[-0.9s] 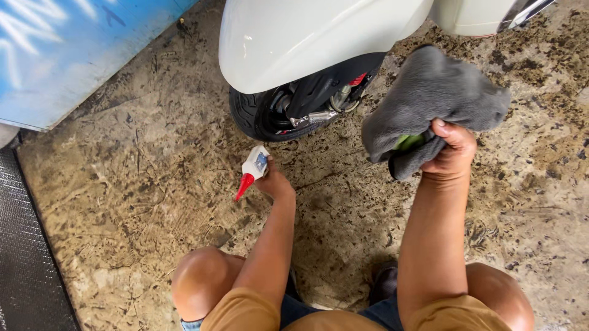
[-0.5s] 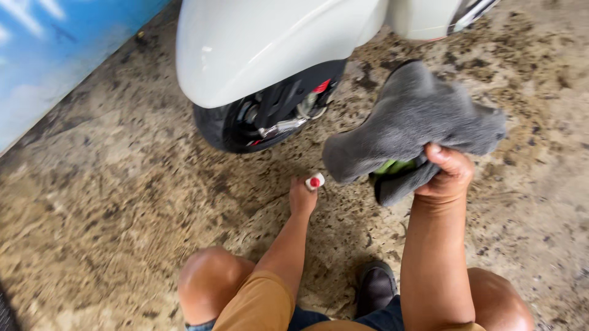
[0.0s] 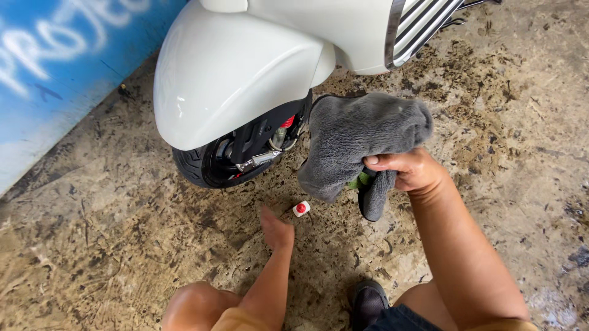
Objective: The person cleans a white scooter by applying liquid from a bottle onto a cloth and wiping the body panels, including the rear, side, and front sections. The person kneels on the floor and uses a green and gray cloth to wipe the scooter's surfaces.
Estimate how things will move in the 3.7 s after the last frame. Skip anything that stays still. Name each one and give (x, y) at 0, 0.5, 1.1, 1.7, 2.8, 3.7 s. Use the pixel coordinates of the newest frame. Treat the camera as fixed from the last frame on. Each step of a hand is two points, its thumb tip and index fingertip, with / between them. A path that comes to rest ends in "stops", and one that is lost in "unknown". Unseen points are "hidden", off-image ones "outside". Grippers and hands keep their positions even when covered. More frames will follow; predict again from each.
gray and green cloth: (359, 140) (336, 175) (296, 183) (297, 150) (290, 169) (309, 190)
left hand: (281, 215)/(262, 202) (299, 179)/(308, 173) (250, 179)/(271, 162) (205, 150)/(203, 152) (271, 185)/(256, 132) (299, 188)/(299, 163)
right hand: (378, 169)/(375, 156) (357, 187)/(335, 153) (328, 144)/(309, 154) (385, 140)/(393, 133) (339, 169)/(330, 136) (313, 162)/(329, 126)

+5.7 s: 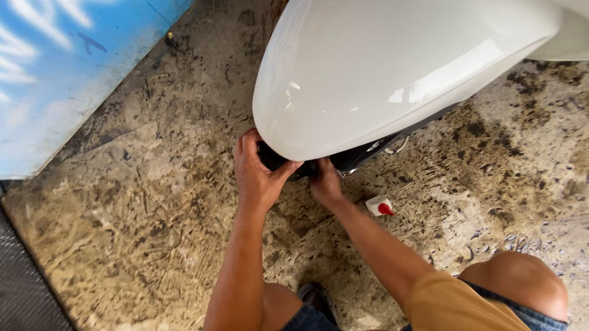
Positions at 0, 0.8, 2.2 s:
right hand: (316, 170)/(317, 156) (319, 167)/(317, 143) (320, 196)/(317, 159)

